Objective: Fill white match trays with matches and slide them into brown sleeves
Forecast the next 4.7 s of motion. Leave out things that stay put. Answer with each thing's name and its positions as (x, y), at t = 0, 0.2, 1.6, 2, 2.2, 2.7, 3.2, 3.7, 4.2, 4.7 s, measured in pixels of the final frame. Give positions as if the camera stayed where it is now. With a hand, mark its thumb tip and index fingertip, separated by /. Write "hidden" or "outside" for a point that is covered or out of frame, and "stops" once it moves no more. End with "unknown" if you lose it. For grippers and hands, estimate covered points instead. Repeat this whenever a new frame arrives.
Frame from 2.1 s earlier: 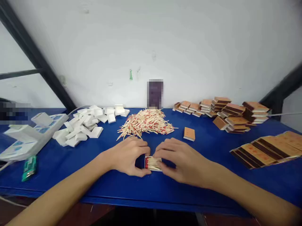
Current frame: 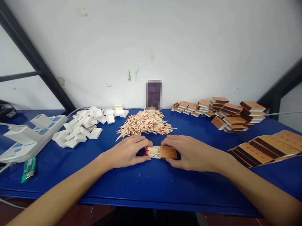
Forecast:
white tray full of matches: (153, 152) (153, 152) (153, 151) (153, 151) (153, 150) (153, 149) (154, 151) (152, 150) (151, 142) (148, 145)
brown matchbox sleeve: (168, 152) (168, 154) (169, 151) (168, 151) (167, 151) (167, 151) (167, 152) (164, 151) (164, 144) (158, 147)
left hand: (150, 158)/(152, 148) (149, 157)/(150, 149) (150, 156)/(155, 148) (149, 155)/(157, 148) (149, 154)/(158, 151) (148, 153)/(157, 151) (151, 155)/(160, 148) (151, 158)/(156, 143) (149, 139)/(151, 137) (151, 143)/(155, 141)
right hand: (170, 159)/(164, 153) (169, 161)/(167, 155) (169, 158)/(164, 150) (167, 158)/(162, 150) (167, 158)/(162, 150) (166, 158)/(162, 150) (165, 158)/(160, 150) (162, 157)/(156, 150) (161, 150)/(156, 140) (156, 155)/(153, 143)

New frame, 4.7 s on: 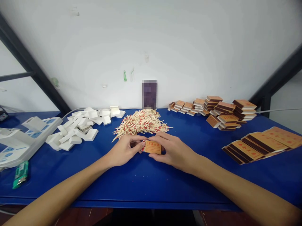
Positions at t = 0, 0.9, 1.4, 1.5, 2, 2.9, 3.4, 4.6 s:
white tray full of matches: (144, 146) (145, 150) (173, 147) (210, 144) hidden hidden hidden hidden
brown matchbox sleeve: (153, 148) (154, 150) (186, 148) (230, 147) (250, 146) hidden hidden (245, 148)
left hand: (147, 143)/(151, 142) (146, 148)/(155, 143) (146, 147)/(152, 145) (147, 148)/(152, 148) (146, 150)/(151, 152) (100, 117)/(101, 114) (106, 124)/(105, 121) (140, 155)/(144, 153)
right hand: (152, 155)/(149, 143) (153, 158)/(150, 148) (182, 155)/(177, 142) (222, 152)/(218, 137) (241, 147)/(245, 144) (183, 105)/(183, 101) (181, 105)/(180, 106) (162, 141)/(162, 145)

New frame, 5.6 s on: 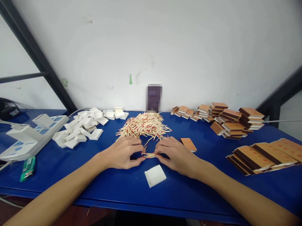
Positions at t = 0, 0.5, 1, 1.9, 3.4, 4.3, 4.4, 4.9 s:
left hand: (144, 158)/(144, 154) (145, 141)/(144, 145) (154, 185)/(150, 165) (145, 159)/(145, 158) (139, 157)/(142, 160) (145, 156)/(150, 156) (146, 157)/(150, 156) (146, 153)/(150, 153)
right hand: (157, 154)/(156, 157) (152, 155)/(151, 145) (158, 147)/(158, 148) (157, 161)/(155, 159) (157, 161)/(156, 165) (158, 161)/(159, 164) (159, 160)/(159, 163) (159, 158)/(161, 162)

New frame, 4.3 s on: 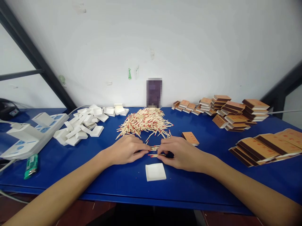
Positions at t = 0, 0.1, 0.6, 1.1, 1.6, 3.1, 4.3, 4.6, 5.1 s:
left hand: (147, 151)/(151, 151) (147, 152)/(151, 151) (147, 148)/(151, 148) (147, 153)/(151, 151) (149, 153)/(152, 154) (141, 148)/(144, 146) (141, 148)/(145, 148) (141, 149)/(146, 148) (144, 147)/(148, 147)
right hand: (160, 155)/(160, 158) (160, 155)/(161, 158) (161, 153)/(163, 156) (160, 154)/(158, 152) (158, 154)/(156, 155) (164, 144)/(164, 147) (158, 145)/(154, 147) (157, 145)/(155, 148) (158, 146)/(156, 149)

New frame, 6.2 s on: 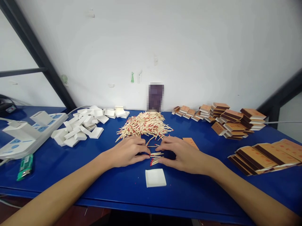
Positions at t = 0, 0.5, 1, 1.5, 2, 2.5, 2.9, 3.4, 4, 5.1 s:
white match tray: (155, 178) (155, 178) (155, 178) (155, 178) (155, 178) (153, 178) (153, 177) (153, 169) (155, 165) (156, 173)
bunch of red-tipped matches: (156, 159) (155, 156) (154, 154) (154, 154) (159, 167) (153, 178) (153, 178) (153, 171) (155, 168) (155, 176)
left hand: (149, 158)/(150, 156) (152, 161)/(150, 157) (149, 156)/(148, 156) (146, 155)/(148, 156) (145, 153)/(145, 152) (148, 193)/(142, 173) (146, 188)/(143, 172) (145, 177)/(143, 165) (149, 172)/(145, 159) (145, 152)/(149, 150)
right hand: (159, 160)/(156, 154) (156, 157)/(157, 160) (155, 156)/(150, 157) (155, 156)/(153, 157) (164, 168)/(162, 172) (159, 178)/(161, 185) (159, 179)/(157, 186) (163, 167)/(158, 166) (159, 172)/(154, 159) (161, 148)/(159, 150)

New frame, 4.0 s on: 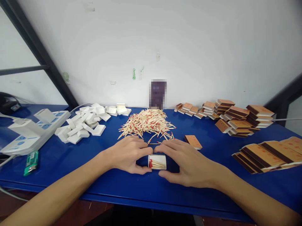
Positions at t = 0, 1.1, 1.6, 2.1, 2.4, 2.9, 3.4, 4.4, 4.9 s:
white match tray: (157, 162) (158, 170) stops
bunch of red-tipped matches: (157, 164) (157, 173) stops
a few red-tipped matches: hidden (154, 147) (154, 152) (156, 153) (155, 152) (155, 152) (155, 152) (153, 151) (153, 151)
left hand: (151, 169)/(147, 156) (147, 149)/(151, 147) (152, 152)/(149, 150) (151, 151)/(149, 152) (151, 153)/(149, 152) (153, 148)/(152, 144) (150, 145)/(149, 145) (143, 155)/(143, 156) (147, 152)/(149, 147)
right hand: (161, 169)/(156, 155) (163, 145)/(161, 147) (159, 152)/(155, 155) (174, 140)/(168, 139) (172, 141)/(170, 142) (166, 141)/(165, 143) (159, 146)/(157, 149) (161, 150)/(160, 153) (162, 149)/(159, 152)

